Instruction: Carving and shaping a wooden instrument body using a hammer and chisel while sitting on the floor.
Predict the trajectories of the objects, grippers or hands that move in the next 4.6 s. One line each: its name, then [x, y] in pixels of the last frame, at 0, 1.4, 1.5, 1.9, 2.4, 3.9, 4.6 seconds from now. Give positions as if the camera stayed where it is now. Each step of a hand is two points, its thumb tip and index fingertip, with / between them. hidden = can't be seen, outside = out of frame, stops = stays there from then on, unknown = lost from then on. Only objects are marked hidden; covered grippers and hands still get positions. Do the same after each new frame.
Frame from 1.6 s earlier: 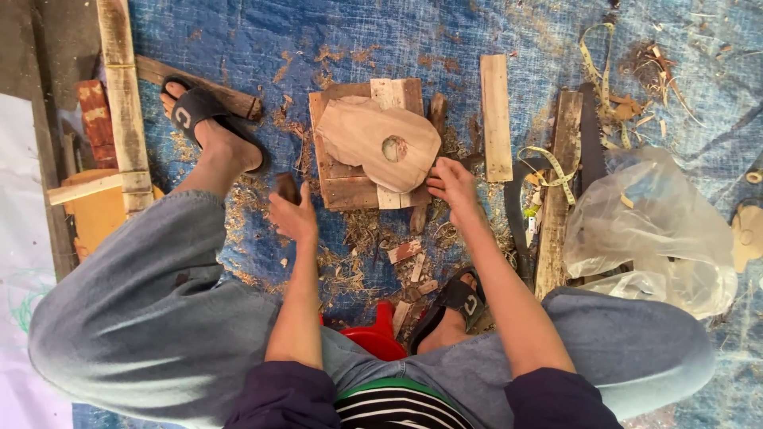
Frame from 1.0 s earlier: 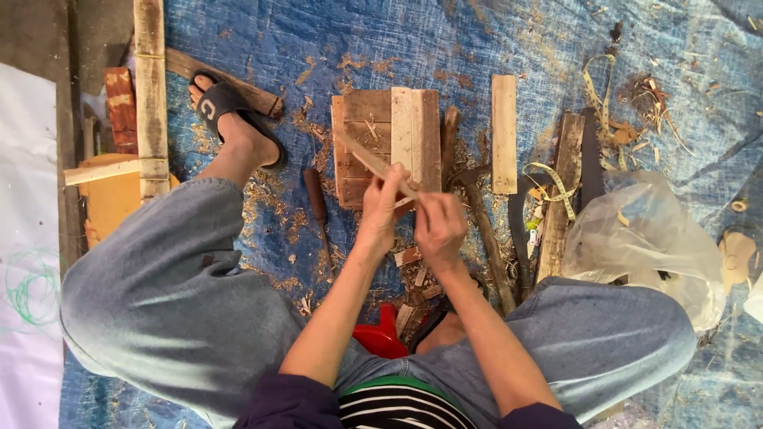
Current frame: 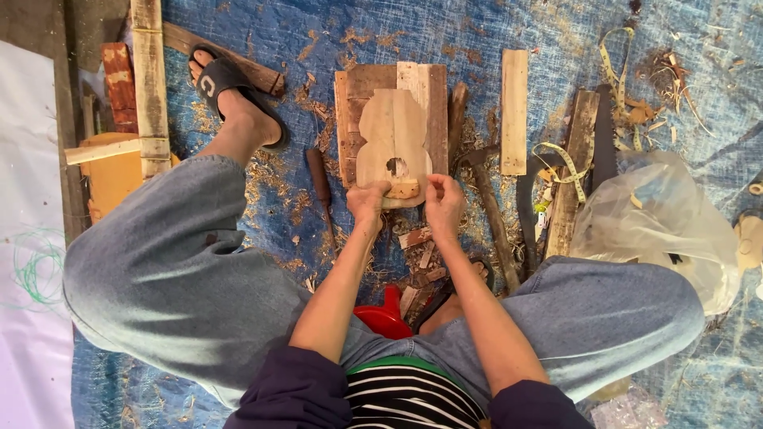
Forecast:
guitar-shaped wooden board with a hole: [392, 147] [403, 144] [403, 144] [405, 144] [405, 142] [424, 122] [427, 119]
small wooden bridge piece: [402, 188] [413, 185] [414, 185] [418, 183] [415, 178] [424, 162] [424, 162]
claw hammer with long wooden handle: [492, 214] [492, 214] [492, 214] [492, 214] [492, 217] [557, 156] [475, 94]
left hand: [388, 184]/[373, 183] [397, 187]/[387, 184] [399, 188]/[388, 185] [400, 186]/[391, 184] [398, 175]/[389, 179] [399, 158]/[387, 126] [428, 184]/[427, 153]
right hand: [430, 184]/[430, 176] [443, 187]/[448, 183] [444, 187]/[449, 183] [458, 184]/[461, 177] [483, 202]/[493, 196] [495, 178]/[506, 179] [444, 132]/[454, 146]

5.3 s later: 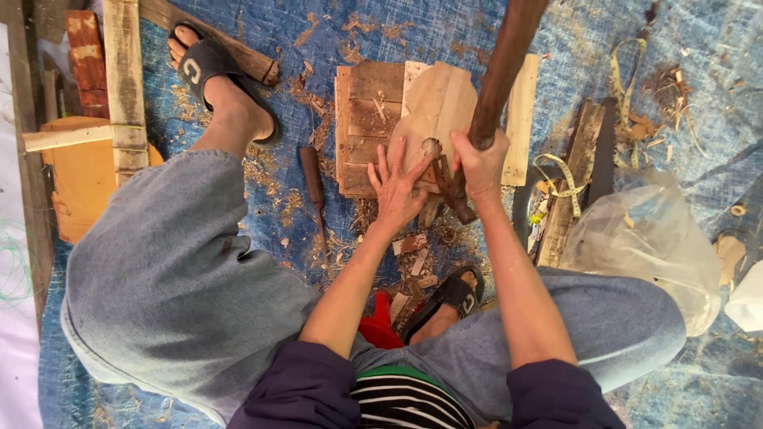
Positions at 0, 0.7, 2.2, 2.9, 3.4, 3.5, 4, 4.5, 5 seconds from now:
small wooden bridge piece: hidden hidden [410, 158] [398, 172] [426, 174] [428, 174] [422, 182] stops
claw hammer with long wooden handle: [491, 107] [517, 137] [542, 217] [531, 183] [529, 191] stops
left hand: [426, 186]/[431, 155] [449, 153]/[453, 116] [421, 168]/[403, 151] [391, 166]/[384, 160] [414, 173]/[406, 163] [417, 175]/[409, 166] [406, 184]/[404, 174] [405, 179]/[404, 173] [406, 176]/[405, 172]
right hand: [451, 135]/[459, 150] [452, 166]/[460, 175] [532, 202]/[523, 216] [506, 199]/[541, 192] [448, 177]/[439, 173] [448, 177]/[442, 173] [432, 181]/[436, 175] [429, 177]/[435, 169] [428, 175]/[434, 172]

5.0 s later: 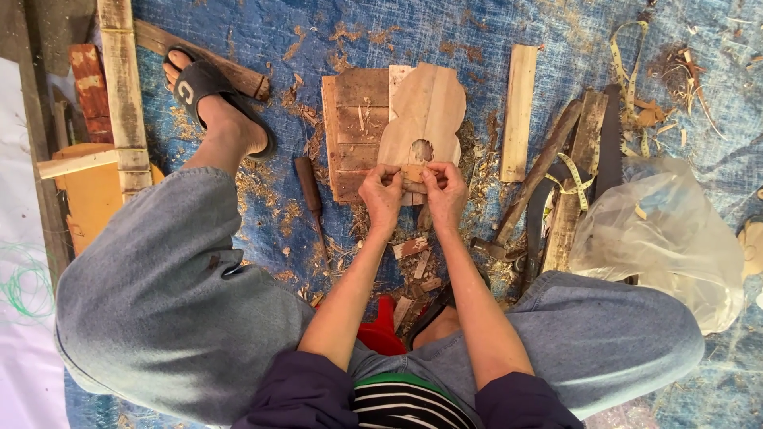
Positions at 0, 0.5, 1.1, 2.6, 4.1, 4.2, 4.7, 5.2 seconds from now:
claw hammer with long wooden handle: [534, 179] [534, 179] [534, 179] [534, 179] [517, 241] [504, 242] [485, 265] [464, 220]
left hand: [400, 173]/[399, 169] [401, 171]/[400, 170] [405, 171]/[405, 174] [407, 194]/[407, 182] [405, 181]/[408, 169] stops
right hand: [422, 171]/[428, 167] [421, 169]/[427, 166] [426, 171]/[432, 169] [416, 183]/[424, 185] [485, 223]/[495, 212] [489, 212]/[495, 201] [449, 201]/[454, 211] [426, 183]/[437, 185]

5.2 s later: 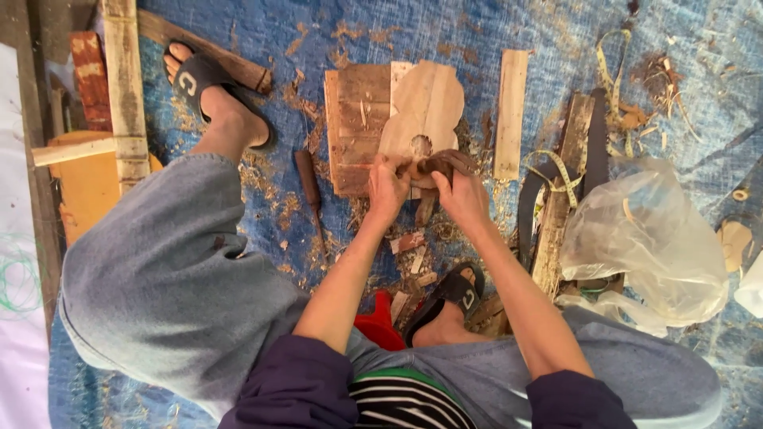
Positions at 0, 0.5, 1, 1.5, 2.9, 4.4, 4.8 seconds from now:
claw hammer with long wooden handle: [465, 203] [466, 201] [467, 210] [469, 213] [453, 205] [467, 200] [529, 215]
left hand: [407, 171]/[408, 160] [406, 171]/[409, 162] [405, 170]/[407, 164] [407, 172]/[409, 161] [403, 177]/[407, 161] [409, 179]/[409, 162] [422, 178]/[426, 166]
right hand: [430, 163]/[439, 169] [436, 172]/[450, 185] [426, 172]/[440, 178] [441, 169]/[452, 186] [416, 179]/[425, 173] [435, 171]/[448, 169] [501, 159]/[507, 157]

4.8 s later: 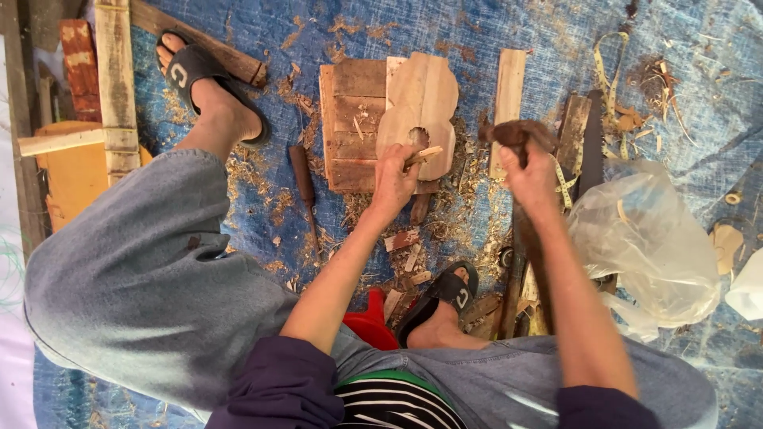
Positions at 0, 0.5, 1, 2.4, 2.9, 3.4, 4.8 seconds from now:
small wooden bridge piece: [423, 155] [441, 186] [454, 210] [441, 208] [442, 211] [440, 207] [487, 200]
claw hammer with long wooden handle: [528, 203] [632, 225] [499, 237] [476, 231] [475, 242] [473, 243] [492, 254]
left hand: [419, 164]/[423, 152] [465, 205]/[471, 196] [444, 215]/[445, 212] [432, 218]/[432, 218] [433, 217]/[431, 218] [435, 214]/[432, 217] [463, 189]/[462, 200]
right hand: [500, 145]/[507, 142] [603, 204]/[586, 190] [487, 215]/[488, 216] [466, 213]/[466, 222] [462, 223]/[470, 247] [462, 219]/[463, 237] [618, 189]/[596, 152]

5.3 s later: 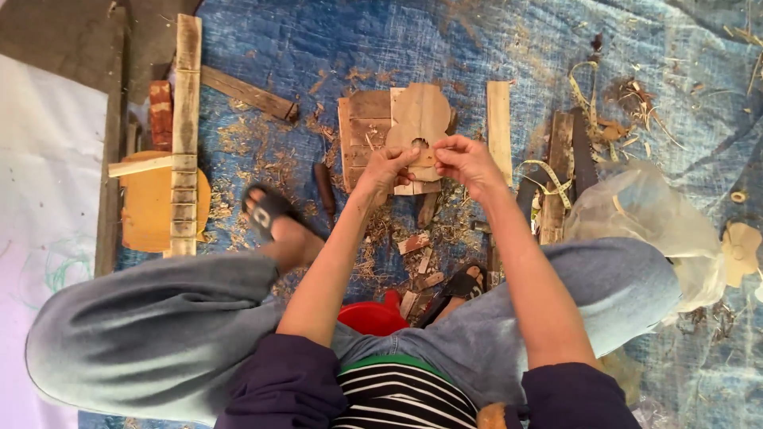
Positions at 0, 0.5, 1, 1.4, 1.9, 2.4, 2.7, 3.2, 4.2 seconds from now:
small wooden bridge piece: [423, 157] [413, 172] [413, 173] [415, 179] [416, 178] stops
claw hammer with long wooden handle: [494, 256] [494, 256] [494, 256] [494, 256] [494, 256] [494, 256] [494, 256] [494, 256] [460, 199]
left hand: [415, 151]/[416, 155] [403, 172]/[401, 167] [403, 173]/[401, 170] [407, 180]/[404, 178] [409, 179]/[407, 177] [411, 175]/[412, 162] [413, 185]/[417, 168] stops
right hand: [436, 151]/[437, 143] [423, 170]/[428, 165] [420, 176]/[424, 168] [425, 174]/[427, 170] [426, 173]/[429, 169] [427, 171]/[430, 171] [426, 171]/[432, 170] [479, 185]/[484, 183] [437, 177]/[436, 170]

